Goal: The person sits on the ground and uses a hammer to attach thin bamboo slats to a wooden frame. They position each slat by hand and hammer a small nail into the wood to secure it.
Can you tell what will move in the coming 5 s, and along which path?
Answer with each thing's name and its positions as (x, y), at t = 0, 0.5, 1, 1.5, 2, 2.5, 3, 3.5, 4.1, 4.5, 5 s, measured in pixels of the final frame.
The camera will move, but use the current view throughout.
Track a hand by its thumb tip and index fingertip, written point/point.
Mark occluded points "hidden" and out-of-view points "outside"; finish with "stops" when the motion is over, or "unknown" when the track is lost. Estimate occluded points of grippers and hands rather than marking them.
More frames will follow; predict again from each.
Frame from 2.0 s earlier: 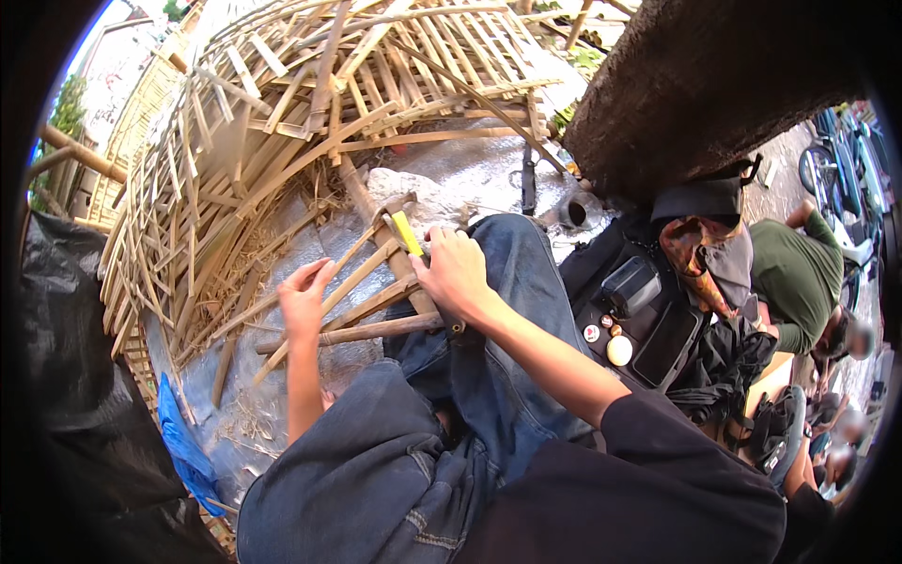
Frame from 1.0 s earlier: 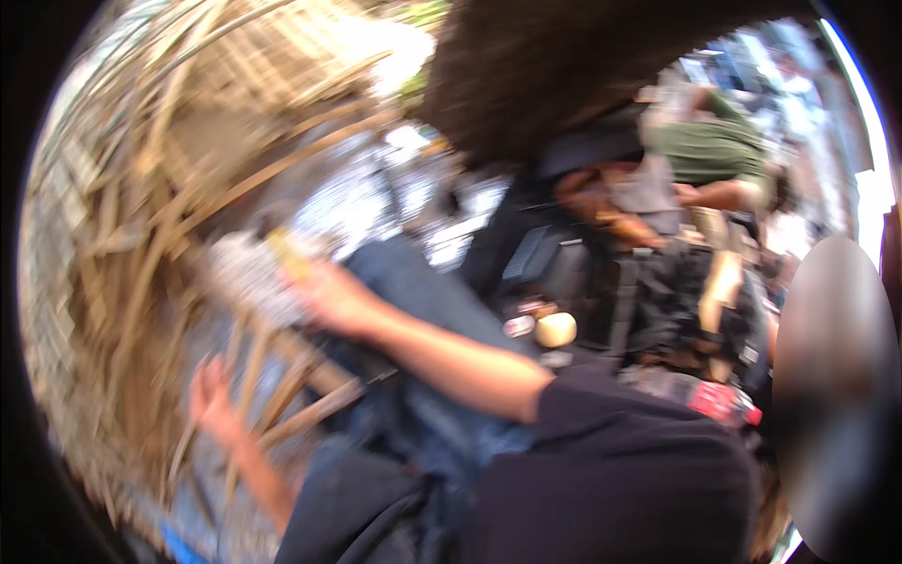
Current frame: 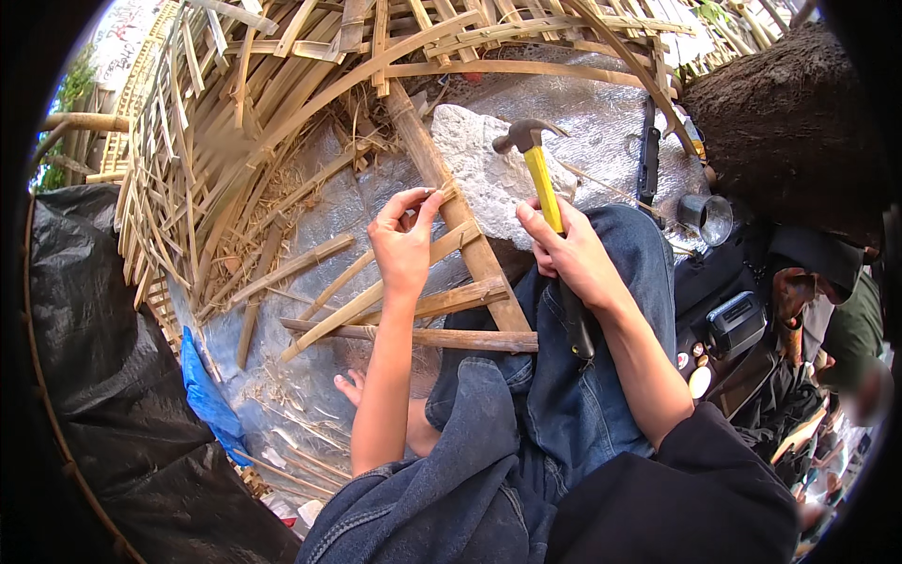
claw hammer with yellow and black handle: (551, 214) (551, 213) (553, 216) (544, 201) (505, 205) (508, 231) (585, 263) (581, 254) stops
left hand: (437, 197)/(432, 192) (435, 196)/(432, 193) (439, 194)/(437, 194) (442, 190)/(438, 188) (446, 187)/(443, 185) (428, 181)/(426, 177) stops
right hand: (518, 209)/(524, 218) (520, 212)/(526, 221) (522, 210)/(525, 220) (537, 205)/(519, 219) (501, 235)/(512, 223) (506, 256)/(524, 250) (583, 282)/(585, 276) (573, 275)/(579, 277) (561, 278)/(572, 273) stops

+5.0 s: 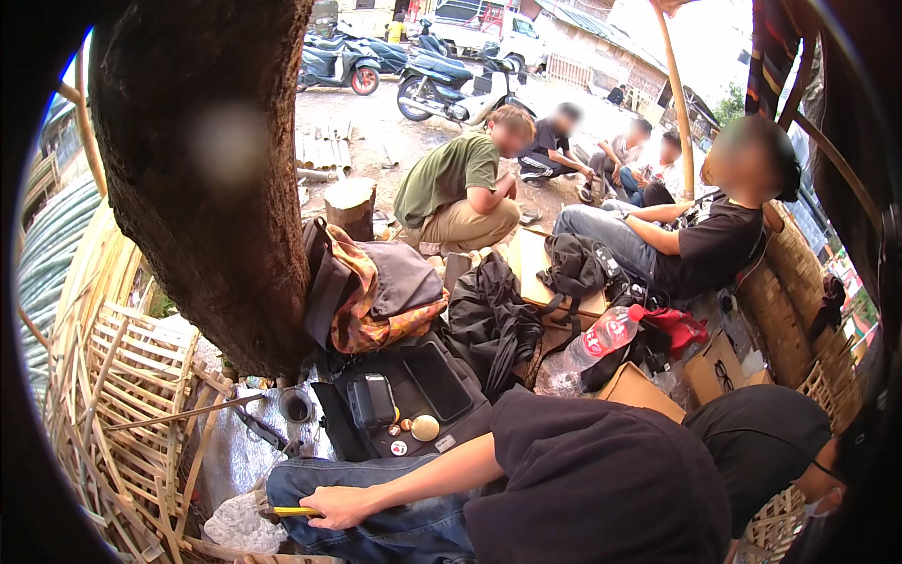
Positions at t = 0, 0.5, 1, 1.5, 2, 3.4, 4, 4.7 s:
claw hammer with yellow and black handle: (299, 510) (300, 510) (300, 512) (298, 512) (299, 512) (292, 515) (293, 526) (321, 499)

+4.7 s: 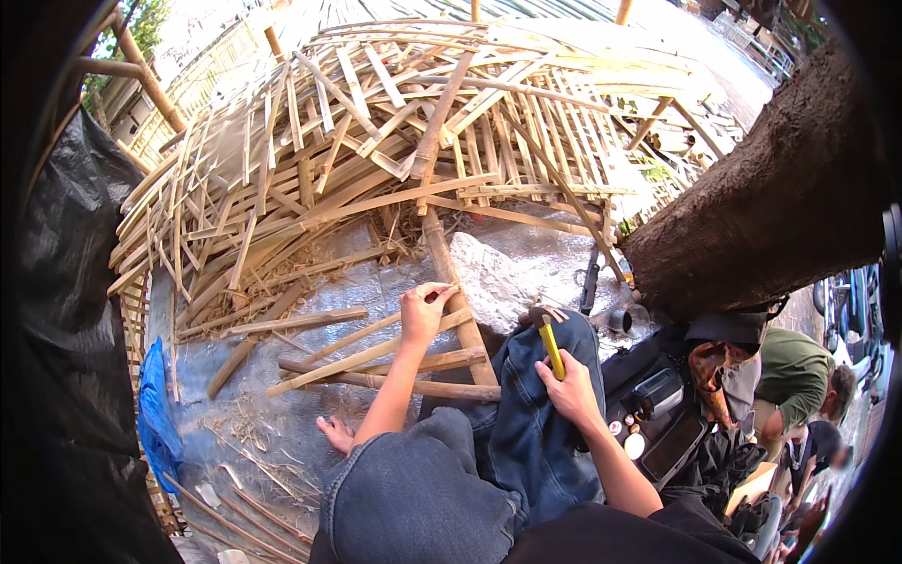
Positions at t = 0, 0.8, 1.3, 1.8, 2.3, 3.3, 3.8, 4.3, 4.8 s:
claw hammer with yellow and black handle: (557, 365) (558, 360) (557, 362) (540, 350) (525, 337) stops
left hand: (452, 290)/(449, 286) (455, 291)/(453, 286) (453, 291)/(453, 285) (445, 287)/(446, 282) (432, 278)/(430, 272) stops
right hand: (540, 365)/(549, 367) (542, 363)/(550, 368) (540, 364)/(550, 366) (530, 362)/(537, 359) (514, 358)/(525, 355) stops

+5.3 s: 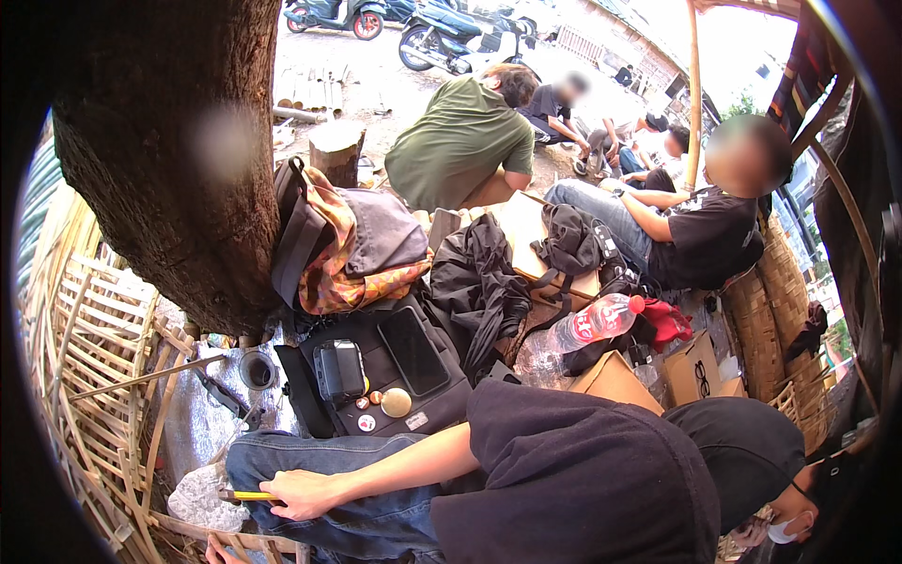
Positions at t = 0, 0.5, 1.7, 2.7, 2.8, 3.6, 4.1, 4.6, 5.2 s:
claw hammer with yellow and black handle: (259, 495) (259, 496) (259, 495) (260, 496) (260, 496) (261, 496) (260, 497) (256, 494) (282, 484)

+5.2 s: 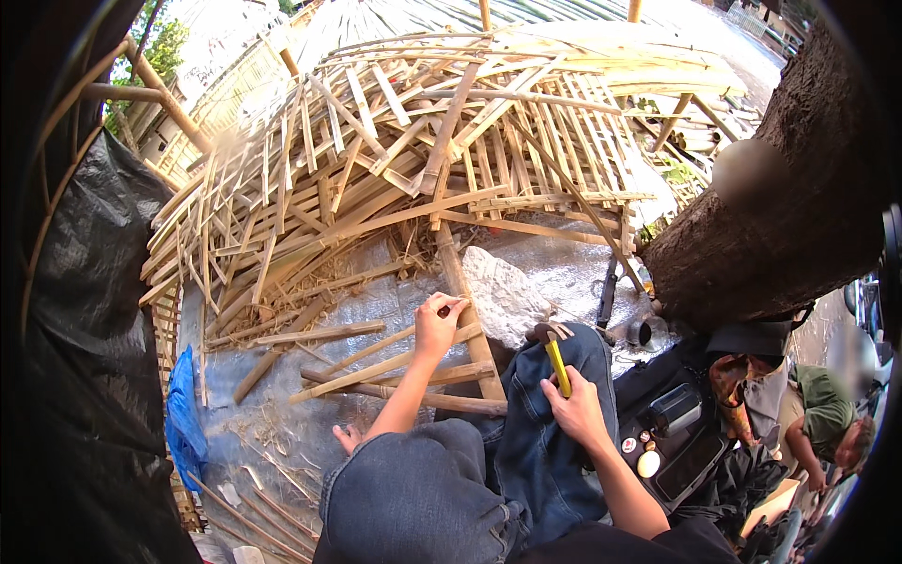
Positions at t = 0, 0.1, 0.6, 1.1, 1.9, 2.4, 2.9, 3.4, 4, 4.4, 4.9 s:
claw hammer with yellow and black handle: (561, 378) (563, 376) (557, 378) (537, 357) (539, 347) (566, 365) (500, 313) stops
left hand: (462, 302)/(460, 302) (464, 301)/(461, 301) (459, 303)/(455, 302) (441, 292)/(439, 291) (448, 287)/(440, 286) (468, 296)/(464, 294) stops
right hand: (546, 382)/(555, 385) (548, 379)/(557, 382) (541, 381)/(551, 383) (525, 372)/(534, 369) (527, 369)/(538, 367) (559, 372)/(553, 379) (500, 323)/(510, 325) stops

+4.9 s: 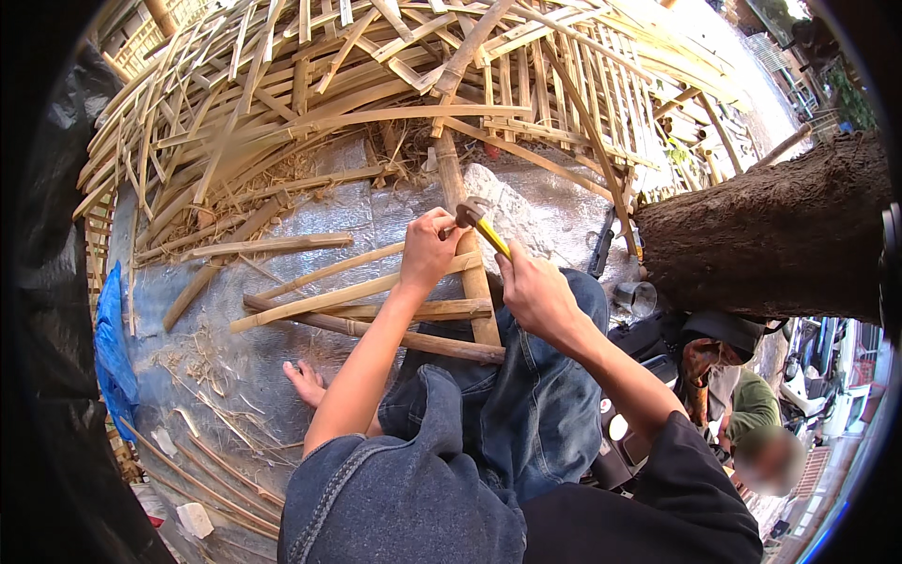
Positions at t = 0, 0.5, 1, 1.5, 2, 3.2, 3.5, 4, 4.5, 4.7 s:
claw hammer with yellow and black handle: (503, 250) (524, 262) (518, 250) (503, 238) (507, 233) (509, 231) (515, 221) (512, 226) (508, 239) (509, 229)
left hand: (466, 226)/(461, 227) (461, 233)/(461, 218) (439, 237)/(409, 256) stops
right hand: (502, 257)/(514, 259) (519, 268)/(523, 276) (514, 258)/(522, 266) (502, 251)/(513, 256) (507, 245)/(522, 248) (509, 246)/(522, 247) (511, 234)/(522, 239) stops

